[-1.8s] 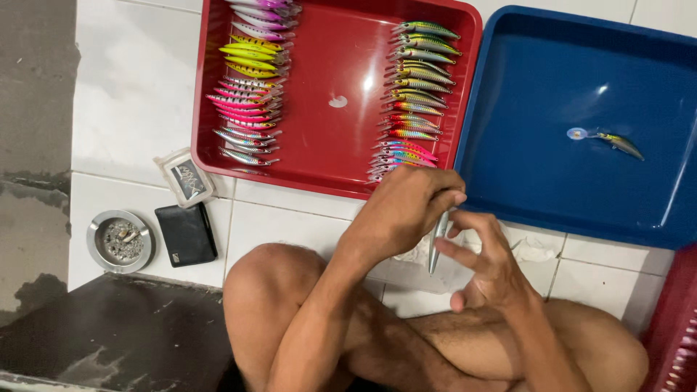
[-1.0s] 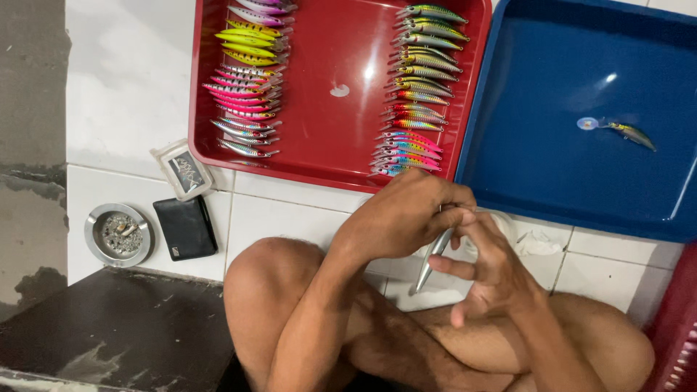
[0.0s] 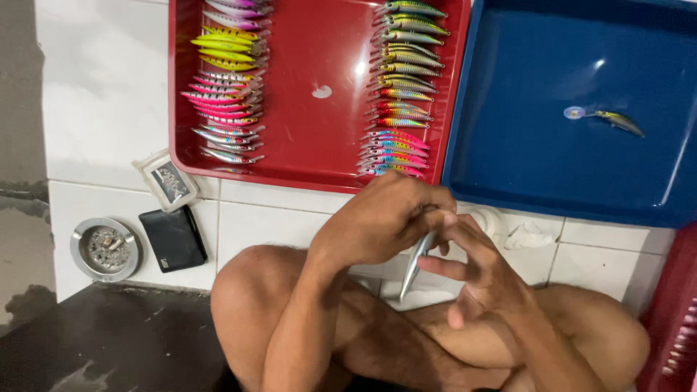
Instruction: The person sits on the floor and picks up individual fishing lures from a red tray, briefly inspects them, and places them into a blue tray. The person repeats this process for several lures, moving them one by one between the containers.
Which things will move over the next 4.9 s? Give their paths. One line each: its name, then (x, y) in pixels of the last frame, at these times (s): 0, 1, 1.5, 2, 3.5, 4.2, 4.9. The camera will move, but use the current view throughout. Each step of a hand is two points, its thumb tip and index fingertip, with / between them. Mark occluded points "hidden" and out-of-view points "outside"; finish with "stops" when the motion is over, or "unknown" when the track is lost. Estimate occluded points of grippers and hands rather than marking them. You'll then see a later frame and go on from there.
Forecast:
green and silver fishing lure: (417, 262) (416, 256) (415, 255) (418, 253) (412, 241) (422, 157) (405, 3)
left hand: (459, 215)/(444, 237) (446, 207)/(439, 228) (438, 213)/(435, 234) (438, 206)/(425, 225) (443, 190)/(428, 208) (411, 130)/(417, 120) (370, 104)/(348, 78)
right hand: (455, 326)/(420, 263) (447, 314)/(421, 260) (438, 321)/(407, 264) (437, 323)/(406, 262) (414, 260)/(398, 266) (425, 178)/(445, 140) (431, 17)/outside

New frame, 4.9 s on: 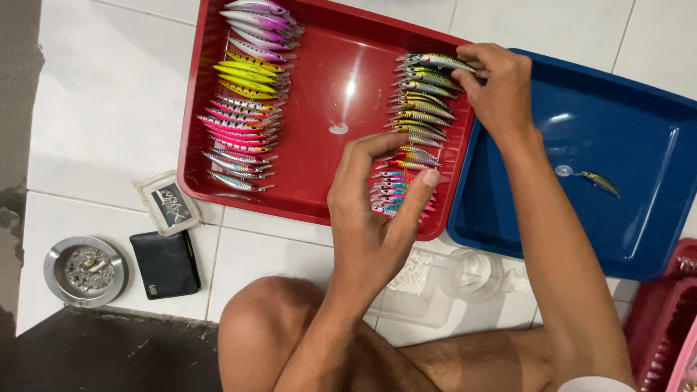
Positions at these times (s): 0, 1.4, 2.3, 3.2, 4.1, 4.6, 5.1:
olive and silver fishing lure: (601, 183) (601, 183) (593, 182) (453, 267) (439, 284) (427, 307) (422, 305)
left hand: (428, 169)/(405, 140) (419, 167)/(394, 140) (424, 169)/(405, 151) (476, 238)/(477, 234) (472, 256)/(475, 259) (481, 285)/(471, 293) (441, 271)/(462, 286)
right hand: (453, 70)/(459, 50) (455, 70)/(460, 60) (604, 199)/(616, 178) (456, 295)/(467, 243) (454, 364)/(433, 294) (448, 366)/(430, 311) (446, 364)/(423, 311)

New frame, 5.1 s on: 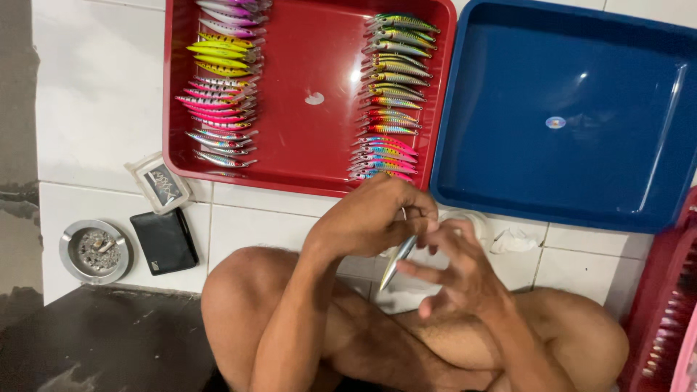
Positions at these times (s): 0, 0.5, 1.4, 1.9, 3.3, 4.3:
olive and silver fishing lure: (397, 261) (398, 252) (398, 252) (407, 233) (402, 27) (407, 26)
left hand: (408, 222)/(429, 235) (423, 220)/(424, 231) (424, 219)/(424, 229) (436, 193)/(425, 204) (338, 101)/(315, 82) (330, 103)/(311, 85)
right hand: (422, 316)/(398, 267) (406, 332)/(376, 279) (411, 316)/(384, 274) (398, 259)/(412, 276) (430, 35)/(429, 19) (426, 40)/(432, 17)

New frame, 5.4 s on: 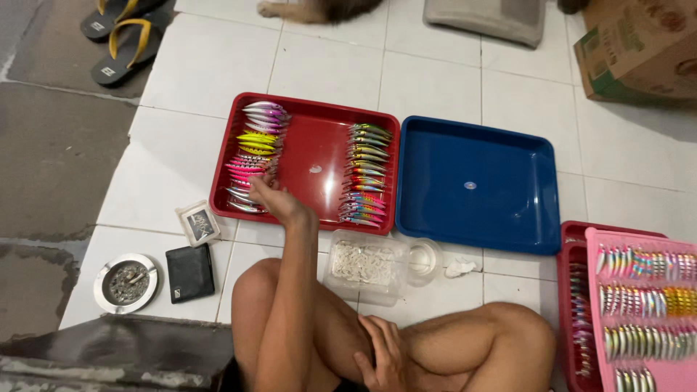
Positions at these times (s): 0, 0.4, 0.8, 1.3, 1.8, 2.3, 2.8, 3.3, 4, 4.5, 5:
left hand: (251, 181)/(262, 178) (263, 190)/(265, 195) (285, 205)/(279, 219) (300, 198)/(282, 211) (300, 208)/(284, 215) (305, 197)/(284, 206) (302, 182)/(290, 194) (303, 192)/(294, 192) (298, 197)/(297, 205) (315, 207)/(296, 211) (317, 208)/(299, 208)
right hand: (356, 352)/(361, 316) (350, 352)/(359, 316) (349, 347)/(360, 314) (348, 347)/(359, 314) (350, 349)/(359, 317) (349, 351)/(358, 318) (353, 351)/(366, 324) (360, 346)/(373, 329) (357, 344)/(364, 330) (361, 338)/(363, 330) (360, 338)/(364, 329)

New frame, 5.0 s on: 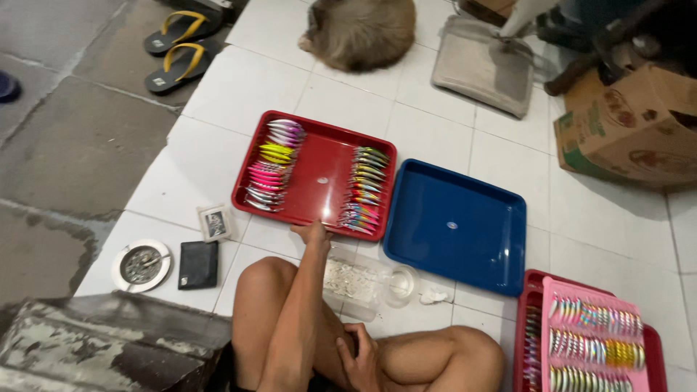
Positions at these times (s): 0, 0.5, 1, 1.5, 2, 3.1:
red tray with two rows of lures: (319, 177) (319, 172) (323, 171) (320, 164) (330, 143) (305, 111)
left hand: (317, 223)/(301, 221) (318, 217)/(300, 216) (325, 217)/(295, 213) (313, 206)/(289, 206) (331, 182)/(311, 181) (298, 151)/(282, 153)
right hand: (339, 339)/(344, 333) (339, 338)/(344, 332) (342, 337)/(346, 331) (473, 283)/(497, 294) (462, 275)/(464, 277) (453, 271)/(456, 273)

